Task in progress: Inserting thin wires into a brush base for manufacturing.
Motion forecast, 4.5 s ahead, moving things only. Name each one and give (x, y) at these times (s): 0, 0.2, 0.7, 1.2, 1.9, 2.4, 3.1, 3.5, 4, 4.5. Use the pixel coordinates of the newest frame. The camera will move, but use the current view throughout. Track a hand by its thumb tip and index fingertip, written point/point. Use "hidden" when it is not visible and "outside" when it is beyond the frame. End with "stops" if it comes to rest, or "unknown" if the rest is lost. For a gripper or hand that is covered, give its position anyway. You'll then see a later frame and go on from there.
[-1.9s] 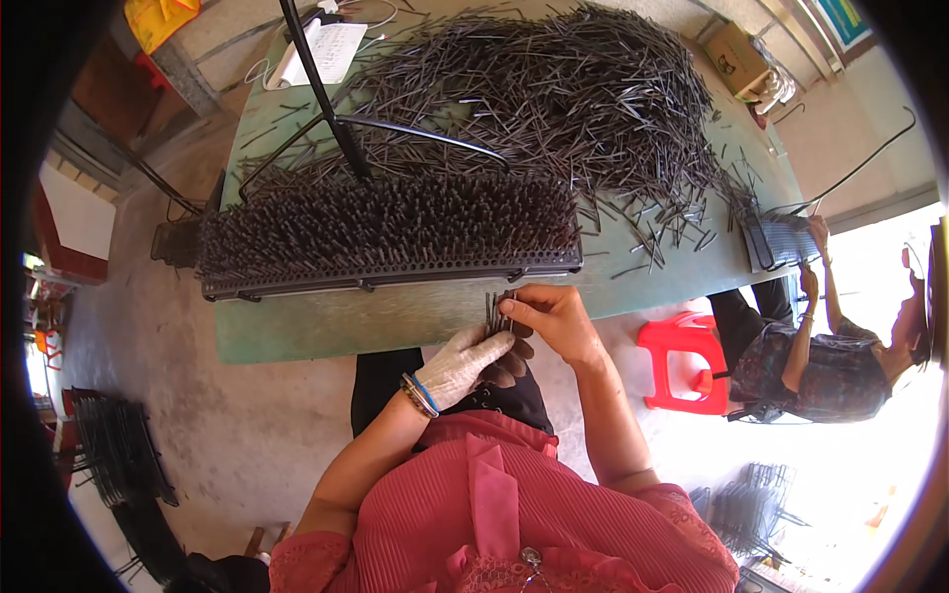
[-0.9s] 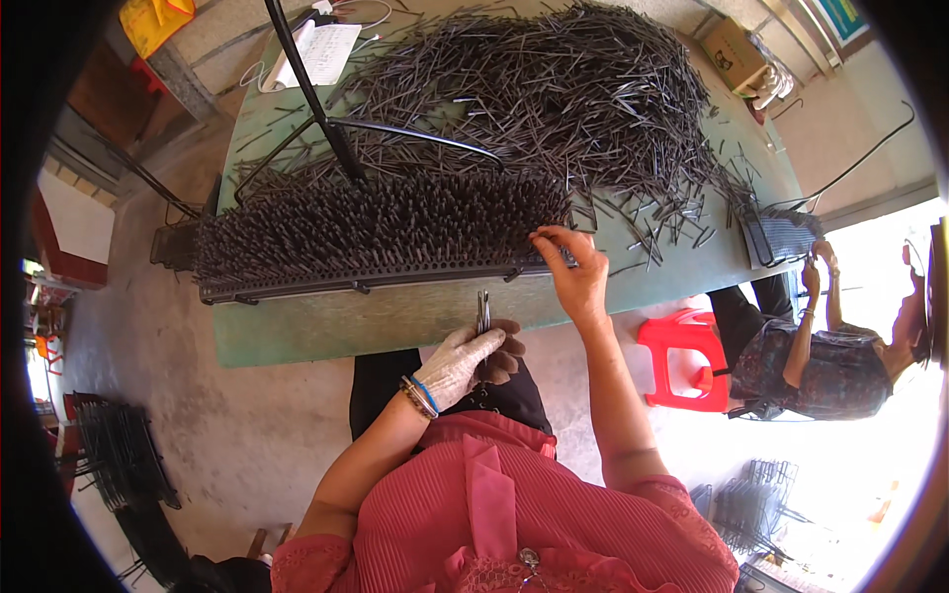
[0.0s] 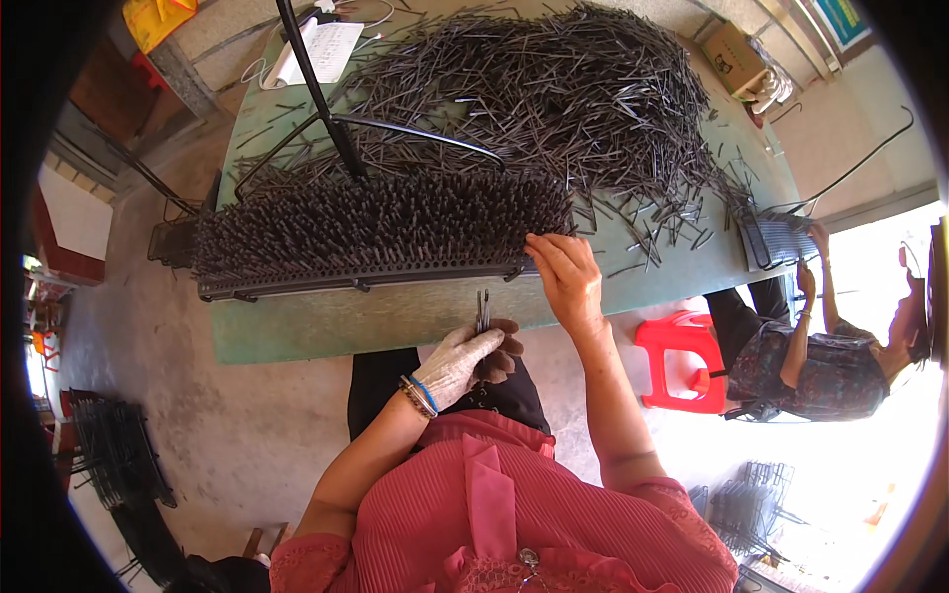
small bunch of thin black wires: (482, 311) (482, 311) (493, 314) (491, 314) (516, 304) (511, 307) (509, 307) (510, 308) (517, 318) (514, 323)
left hand: (498, 334)/(513, 331) (498, 334)/(513, 331) (503, 338)/(517, 335) (502, 338)/(521, 333) (508, 323)/(521, 325) (505, 329)/(518, 333) (503, 329)/(517, 333) (503, 327)/(518, 333) (518, 337)/(527, 331) (508, 337)/(525, 331)
right hand: (533, 252)/(533, 238) (528, 254)/(530, 240) (535, 245)/(532, 227) (524, 253)/(524, 231) (533, 285)/(532, 276) (565, 230)/(569, 216) (544, 249)/(546, 234) (551, 244)/(555, 230) (532, 294)/(535, 274) (568, 237)/(572, 221)

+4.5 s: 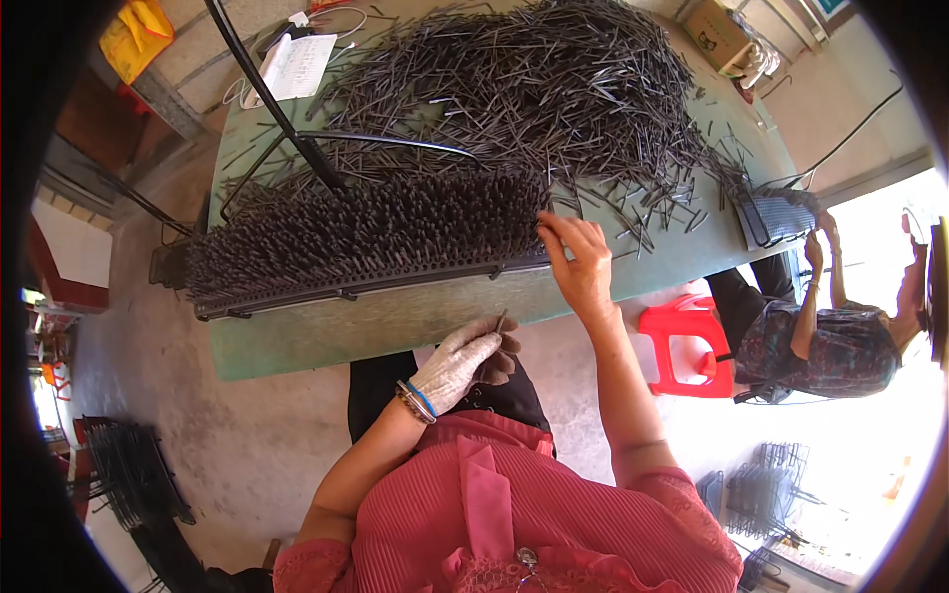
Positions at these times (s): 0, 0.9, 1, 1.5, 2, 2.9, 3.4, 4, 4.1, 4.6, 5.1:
small bunch of thin black wires: (500, 322) (501, 310) (502, 311) (503, 310) (509, 305) (514, 293) (513, 297) (517, 297) (517, 298) (531, 300) (557, 239)
thin black wire: (540, 219) (532, 228) (531, 229) (529, 229) (532, 229) (557, 233) (556, 220) (543, 231) hidden hidden hidden
left hand: (495, 337)/(513, 329) (494, 332)/(511, 325) (494, 333)/(511, 326) (496, 332)/(510, 327) (499, 327)/(514, 324) (506, 311)/(518, 312) (505, 315)/(517, 314) (506, 316)/(518, 314) (506, 316)/(518, 314) (521, 315)/(530, 311) (496, 299)/(498, 277)
right hand: (548, 231)/(550, 213) (540, 244)/(536, 224) (541, 246)/(536, 226) (539, 245)/(534, 225) (541, 248)/(536, 229) (575, 235)/(578, 216) (569, 236)/(571, 216) (554, 250)/(552, 231) (550, 250)/(547, 230) (535, 290)/(536, 276) (577, 241)/(580, 224)

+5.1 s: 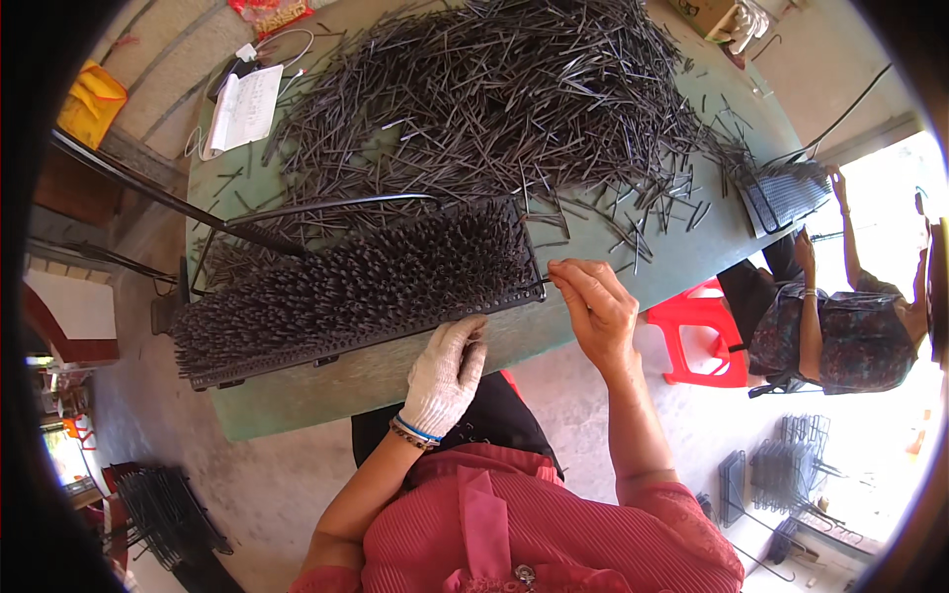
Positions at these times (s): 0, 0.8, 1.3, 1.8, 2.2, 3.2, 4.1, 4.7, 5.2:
left hand: (477, 347)/(477, 322) (358, 314)/(333, 291) (353, 304)/(337, 272) (352, 301)/(337, 274) (352, 303)/(337, 275) (358, 293)/(342, 272) (259, 372)/(225, 368) (185, 374)/(174, 380) (181, 375)/(177, 374)
right hand: (557, 281)/(558, 264) (533, 295)/(533, 278) (557, 288)/(554, 282) (529, 273)/(532, 247) (524, 272)/(523, 253) (524, 263)/(528, 258) (573, 264)/(568, 242) (582, 221)/(566, 200) (624, 243)/(632, 231)

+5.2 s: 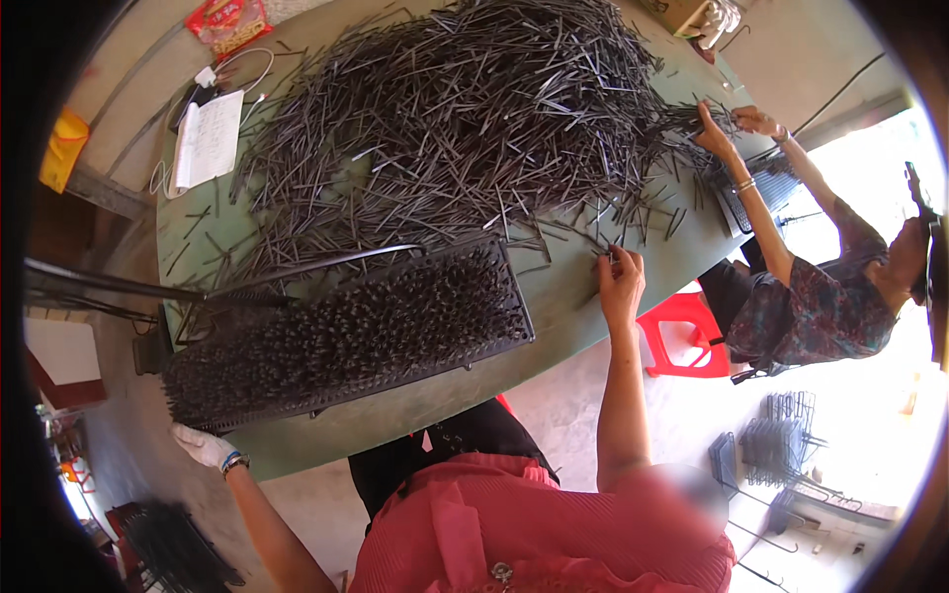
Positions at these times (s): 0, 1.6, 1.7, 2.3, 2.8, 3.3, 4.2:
thin black wire: (601, 297) (601, 297) (601, 297) (601, 297) (605, 293) (599, 292) (506, 217)
left hand: (176, 427)/(171, 424) (171, 421)/(170, 419) (163, 430)/(159, 432) (180, 433)/(170, 450) (186, 438)/(187, 415) (169, 421)/(169, 421) (170, 426)/(170, 426)
right hand: (605, 260)/(612, 247) (522, 303)/(518, 284) (521, 296)/(518, 277) (555, 299)/(556, 283) (590, 322)/(583, 310) (604, 296)/(607, 284) (513, 235)/(510, 213)

